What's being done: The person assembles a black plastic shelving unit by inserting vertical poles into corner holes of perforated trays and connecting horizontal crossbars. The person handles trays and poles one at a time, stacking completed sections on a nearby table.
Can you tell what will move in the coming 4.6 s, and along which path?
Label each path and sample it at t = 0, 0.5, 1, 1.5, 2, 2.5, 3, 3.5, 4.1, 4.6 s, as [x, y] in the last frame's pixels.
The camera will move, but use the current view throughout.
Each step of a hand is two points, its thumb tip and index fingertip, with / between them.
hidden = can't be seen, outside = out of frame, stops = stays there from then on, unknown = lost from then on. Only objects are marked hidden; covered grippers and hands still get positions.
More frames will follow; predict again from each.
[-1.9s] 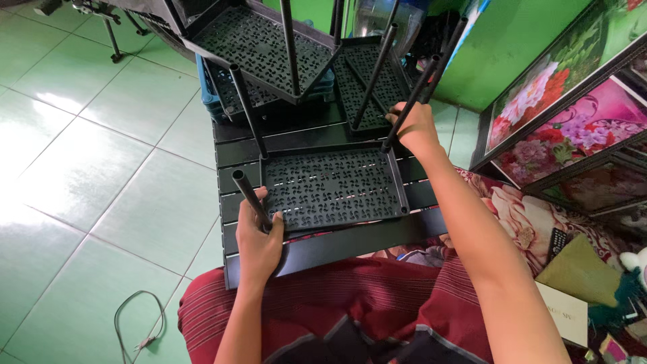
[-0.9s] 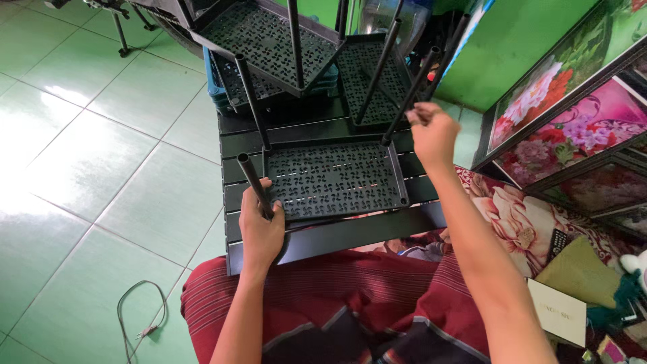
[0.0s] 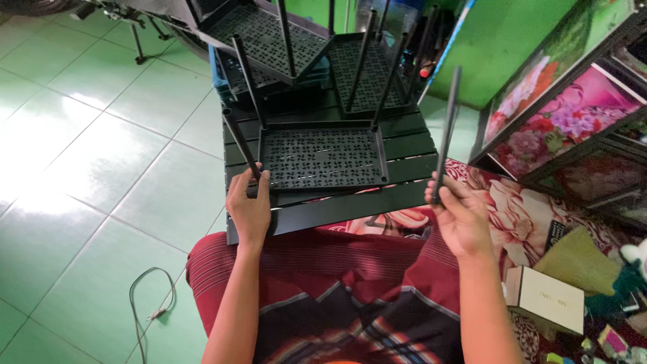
black plastic pole: [447, 136] [403, 129] [420, 97] [457, 165] [464, 154] [454, 164] [445, 155] [406, 155] [369, 176] [362, 193]
left hand: [265, 173]/[259, 165] [385, 183]/[388, 158] [397, 166]/[398, 154] [410, 175]/[411, 165] [430, 130]/[438, 130] [449, 164]/[448, 156] [431, 150]/[433, 142] [399, 150]/[398, 149] [343, 192]/[345, 201] [349, 205]/[345, 203]
right hand: [445, 191]/[438, 176] [411, 194]/[402, 178] [391, 185]/[382, 176] [501, 157]/[487, 155] [506, 172]/[489, 175] [488, 175]/[485, 172] [491, 183]/[485, 177] [424, 179]/[435, 164] [383, 190]/[385, 175] [387, 196]/[383, 185]

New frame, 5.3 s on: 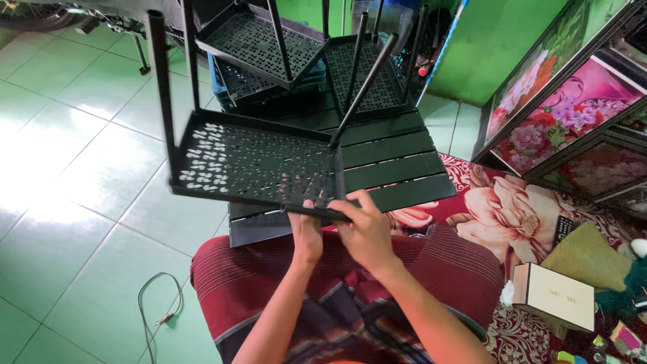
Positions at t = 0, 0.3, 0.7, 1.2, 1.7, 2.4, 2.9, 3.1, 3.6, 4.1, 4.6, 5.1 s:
black perforated tray with poles: [259, 164] [222, 160] [161, 122] [175, 85] [223, 53] [262, 57] [275, 60] [265, 57] [290, 54] [284, 57] [301, 57] [285, 64]
black plastic pole: [315, 212] [296, 223] [329, 199] [341, 189] [354, 176] [374, 178] [379, 182] [377, 173] [386, 183] [390, 178] [397, 186] [402, 184]
left hand: [310, 204]/[305, 189] [298, 206]/[304, 208] [257, 198]/[244, 165] [261, 172]/[249, 140] [273, 158]/[262, 125] [291, 153]/[284, 117] [296, 153]/[274, 92] [297, 147]/[278, 94] [307, 149]/[287, 91] [313, 149]/[294, 92] [320, 148]/[301, 94] [314, 154]/[297, 104]
right hand: [335, 217]/[332, 204] [320, 232]/[310, 212] [346, 203]/[338, 188] [356, 200]/[342, 182] [404, 183]/[362, 159] [411, 190]/[390, 165] [399, 192]/[393, 175] [392, 187]/[402, 165] [388, 191]/[403, 188] [379, 183]/[413, 177] [387, 197]/[412, 187] [364, 191]/[400, 184]

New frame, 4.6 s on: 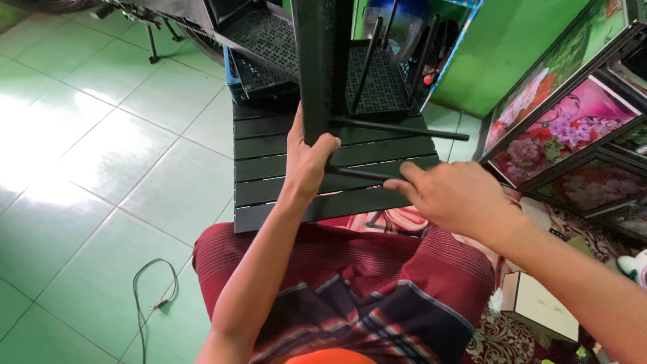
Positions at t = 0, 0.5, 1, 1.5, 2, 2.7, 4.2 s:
black perforated tray with poles: [319, 56] [304, 61] [317, 60] [303, 64] [318, 67] [305, 68] [352, 151]
black plastic pole: [402, 181] [408, 178] [412, 178] [406, 179] [408, 190] [404, 182] [458, 165]
left hand: [333, 140]/[319, 90] [327, 145]/[314, 98] [335, 145]/[320, 95] [326, 147]/[315, 101] [331, 147]/[315, 98] [323, 149]/[317, 106] [323, 184]/[334, 172]
right hand: [393, 190]/[416, 183] [372, 183]/[405, 178] [369, 185]/[395, 175] [414, 186]/[439, 178] [401, 202]/[436, 202] [415, 184]/[444, 183] [405, 203]/[404, 197]

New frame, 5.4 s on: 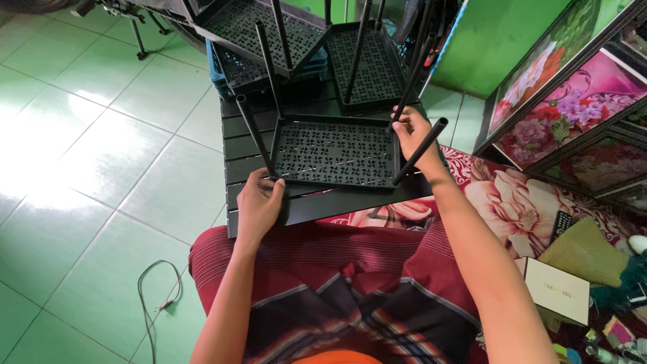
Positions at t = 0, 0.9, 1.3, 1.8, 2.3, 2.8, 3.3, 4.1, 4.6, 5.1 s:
black perforated tray with poles: [335, 153] [328, 151] [325, 152] [296, 158] [299, 159] [302, 160] [309, 157] [339, 156] [341, 150] [344, 149]
black plastic pole: [420, 153] [418, 136] [416, 136] [371, 147] [371, 147] [371, 147] [371, 147] [422, 153] [446, 131] [454, 120]
left hand: [283, 181]/[267, 169] [272, 177]/[262, 173] [272, 180]/[262, 177] [239, 179]/[225, 176] [245, 177]/[232, 170] [248, 175]/[235, 168] [258, 178]/[243, 166] [364, 204]/[357, 184] [407, 178]/[400, 168] [411, 173]/[405, 167]
right hand: [397, 123]/[398, 111] [393, 170]/[395, 164] [391, 171]/[394, 162] [388, 163]/[383, 155] [372, 113]/[372, 98] [371, 107]/[369, 101] [380, 143]/[381, 135] [395, 167]/[387, 164] [457, 116]/[420, 133] [450, 97]/[454, 124]

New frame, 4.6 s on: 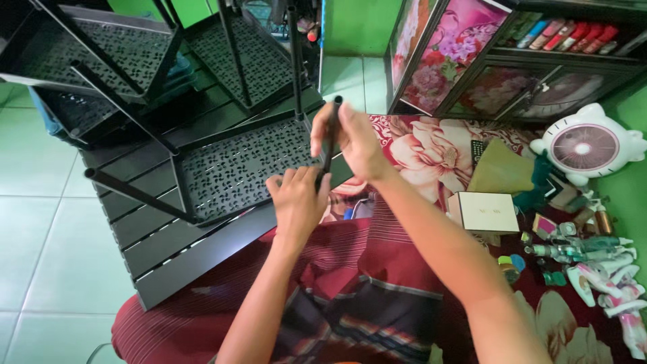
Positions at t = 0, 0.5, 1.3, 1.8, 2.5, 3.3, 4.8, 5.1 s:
black perforated tray with poles: [248, 169] [253, 165] [249, 164] [251, 161] [248, 167] [241, 176] [219, 190] [211, 185]
black plastic pole: [330, 140] [326, 132] [317, 148] [322, 128] [311, 145] stops
left hand: [328, 177]/[318, 168] [331, 169]/[324, 164] [331, 172]/[325, 164] [331, 168]/[324, 162] [313, 159]/[310, 149] [304, 168]/[280, 134] [197, 229]/[187, 224] [199, 228]/[192, 222]
right hand: [349, 105]/[319, 133] [330, 90]/[347, 116] [331, 86]/[351, 117] [324, 89]/[340, 129] [344, 100]/[333, 118] [280, 61]/[303, 86] [116, 231]/[140, 223] [127, 183]/[169, 205]

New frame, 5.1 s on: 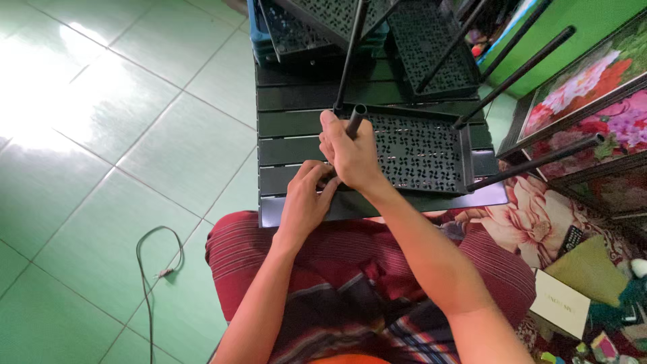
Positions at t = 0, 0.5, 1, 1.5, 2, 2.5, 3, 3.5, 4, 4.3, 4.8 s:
black perforated tray with poles: [401, 151] [405, 163] [415, 157] [407, 146] [409, 145] [398, 155] [342, 142] [325, 132] [331, 129] stops
black perforated tray with poles: [433, 49] [433, 49] [433, 49] [433, 49] [433, 49] [433, 49] [433, 49] [433, 47] [441, 68] [469, 108] [471, 117]
left hand: [338, 179]/[333, 170] [342, 185]/[334, 177] [344, 184]/[332, 167] [344, 138]/[337, 110] [343, 139]/[335, 114] [332, 135]/[327, 112] [280, 110]/[274, 101] [256, 88]/[250, 88] [247, 161]/[238, 181] [389, 219]/[375, 226] [495, 189]/[495, 160]
right hand: [326, 114]/[343, 149] [331, 131]/[350, 157] [434, 142]/[380, 143] [332, 61]/[354, 82] [352, 50]/[345, 85] [389, 149]/[395, 148] [466, 177]/[462, 189] [433, 110]/[439, 90] [432, 126]/[438, 121] [441, 163]/[449, 162] [535, 148]/[546, 135]

